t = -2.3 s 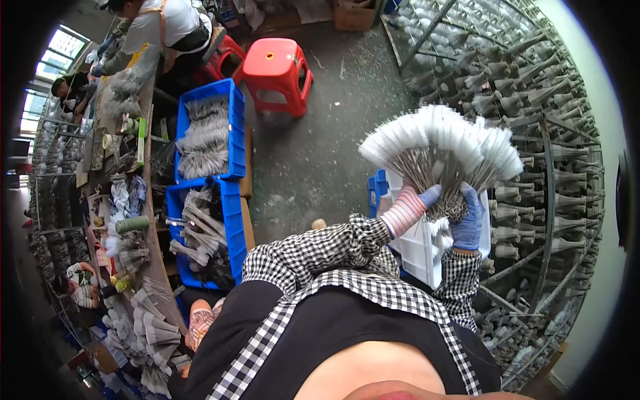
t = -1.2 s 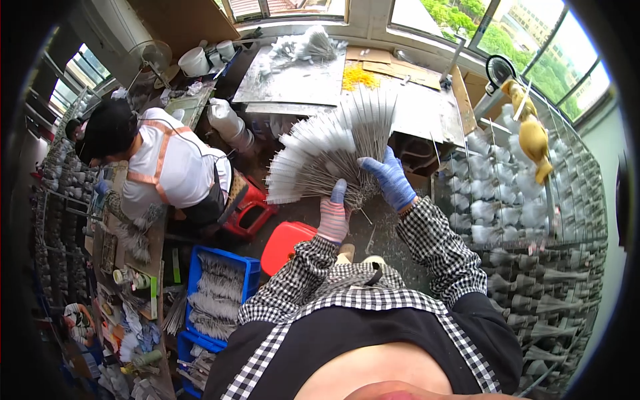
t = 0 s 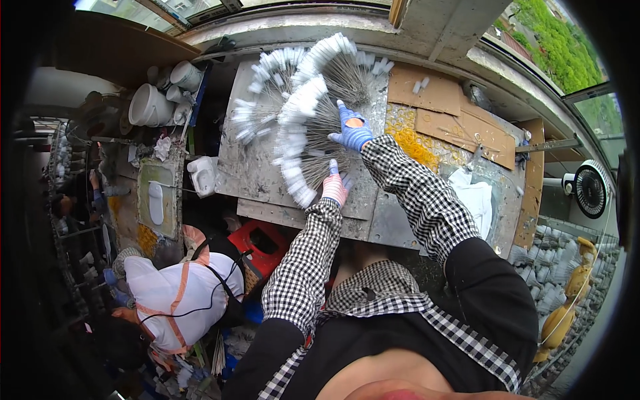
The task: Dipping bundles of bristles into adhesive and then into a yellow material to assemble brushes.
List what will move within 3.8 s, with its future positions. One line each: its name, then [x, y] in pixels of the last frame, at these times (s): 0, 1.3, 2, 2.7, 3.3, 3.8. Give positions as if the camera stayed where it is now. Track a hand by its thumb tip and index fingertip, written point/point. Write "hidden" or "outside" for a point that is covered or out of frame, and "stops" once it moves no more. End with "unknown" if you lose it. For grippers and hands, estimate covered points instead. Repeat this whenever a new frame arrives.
left hand: [332, 158]/[339, 167] [373, 220]/[383, 214] [374, 229]/[384, 222] [379, 215]/[379, 210] [384, 218]/[386, 213] [390, 226]/[395, 216]
right hand: [331, 136]/[341, 104] [327, 304]/[331, 302] [349, 270]/[352, 268] [488, 294]/[492, 294] [576, 309]/[577, 308] [574, 333]/[575, 330]

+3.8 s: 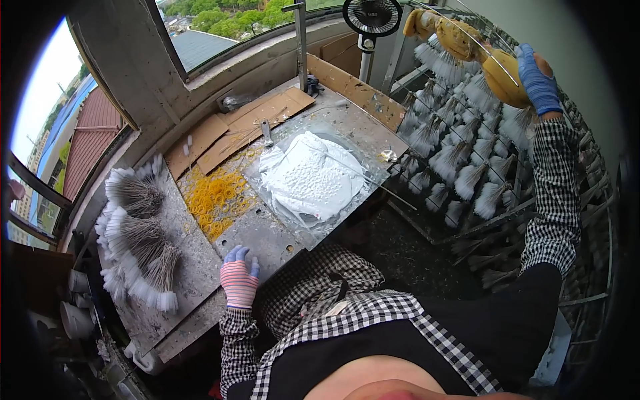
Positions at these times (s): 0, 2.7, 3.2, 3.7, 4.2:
small bundle of white-bristled wire brushes: hidden hidden [172, 302] [177, 309] [179, 316]
left hand: [256, 261]/[247, 249] [182, 252]/[166, 235] [189, 300]/[179, 288] [186, 300]/[173, 285] [186, 302]/[182, 293]
right hand: [521, 47]/[521, 50] [230, 68]/[227, 60] [186, 274]/[180, 271] [169, 284]/[165, 279] [166, 270]/[160, 269]

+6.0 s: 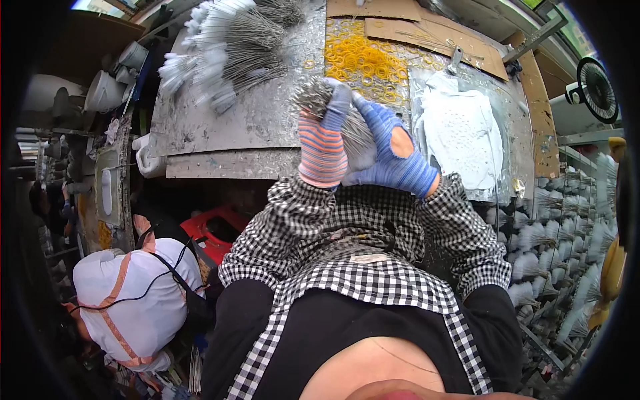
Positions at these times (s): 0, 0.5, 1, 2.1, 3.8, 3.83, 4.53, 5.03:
small bundle of white-bristled wire brushes: [335, 115] [375, 143] [386, 146] [377, 179] [361, 220] [365, 223] [357, 113] [376, 126]
left hand: [349, 98]/[351, 90] [365, 182]/[372, 127] [363, 177]/[366, 138] [375, 211]/[373, 202] [365, 235]/[375, 177] [373, 239]/[388, 180] [393, 105]/[379, 99] [403, 128]/[398, 116]
right hand: [349, 170]/[360, 93] [365, 167]/[358, 151] [374, 167]/[368, 152] [371, 216]/[364, 202] [362, 257]/[350, 233] [363, 255]/[350, 235] [348, 156]/[367, 106] [354, 86]/[341, 18]

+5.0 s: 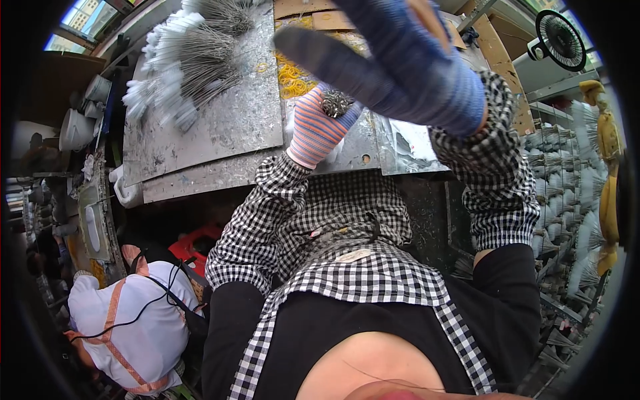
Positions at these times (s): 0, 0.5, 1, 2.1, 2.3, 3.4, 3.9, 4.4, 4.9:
small bundle of white-bristled wire brushes: [333, 108] [340, 148] [310, 102] [318, 135] hidden hidden hidden hidden hidden
left hand: [362, 105]/[354, 94] [354, 113]/[341, 86] [338, 73]/[332, 70] [335, 82]/[342, 76] [348, 120]/[357, 115] [364, 96]/[363, 88] [369, 80]/[369, 72] [375, 95]/[369, 91] [361, 108]/[354, 102]
right hand: [295, 67]/[271, 4] [254, 150]/[229, 106] [324, 132]/[299, 28] [305, 119]/[305, 106] [311, 134]/[314, 117] [340, 114]/[340, 92] [364, 110]/[361, 91] [337, 122]/[332, 100] [324, 123]/[319, 103]

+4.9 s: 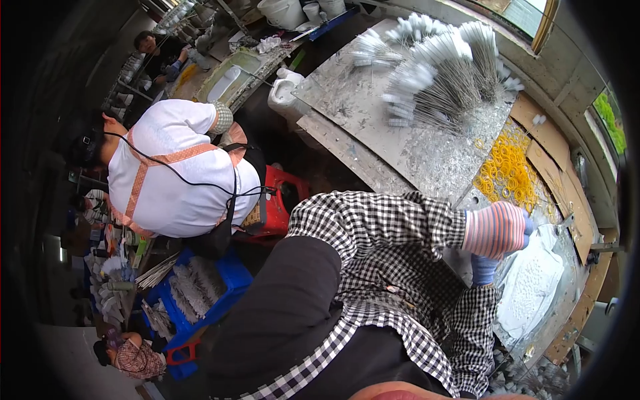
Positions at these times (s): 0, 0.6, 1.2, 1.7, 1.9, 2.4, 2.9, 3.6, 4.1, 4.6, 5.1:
small bundle of white-bristled wire brushes: hidden hidden hidden hidden hidden [469, 253] [515, 309] [512, 306] [512, 309] [513, 311] [505, 301]
left hand: [512, 251]/[513, 243] [514, 256]/[512, 250] [518, 251]/[515, 244] [519, 253]/[518, 246] [522, 251]/[525, 247] [509, 244]/[515, 248] [560, 324]/[562, 321] [554, 326]/[555, 326] [552, 330]/[553, 332] [558, 325]/[558, 326] [555, 315]/[556, 317]
right hand: [471, 224]/[483, 208] [471, 218]/[482, 202] [474, 209]/[484, 195] [477, 209]/[487, 198] [483, 208]/[491, 197] [463, 225]/[471, 220] [518, 292]/[538, 285] [515, 290]/[530, 282] [515, 290]/[533, 288] [516, 292]/[535, 292] [514, 296]/[525, 283]

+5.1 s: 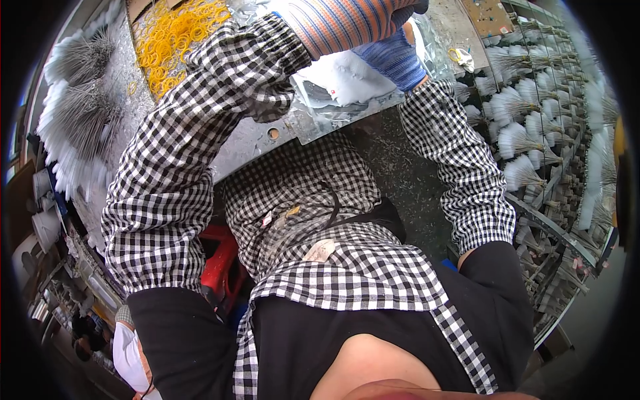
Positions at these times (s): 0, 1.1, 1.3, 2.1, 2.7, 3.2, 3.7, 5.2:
small bundle of white-bristled wire brushes: [348, 76] [361, 76] [375, 14] [110, 184] [121, 213] [128, 199] [143, 108] [231, 77]
yellow rubber band: hidden hidden hidden hidden [111, 128] [87, 152] [145, 52] hidden
left hand: [403, 7]/[408, 7] [415, 15]/[434, 1] [428, 46]/outside [147, 164]/[148, 165] [107, 162]/[101, 146] [104, 147]/[109, 137] [164, 115]/[157, 107] [189, 103]/[206, 71]
right hand: [367, 48]/[355, 28] [336, 38]/[348, 5] [321, 51]/[328, 11] [185, 74]/[181, 71] [119, 115]/[121, 115] [101, 141]/[80, 123] [127, 16]/[128, 42] outside

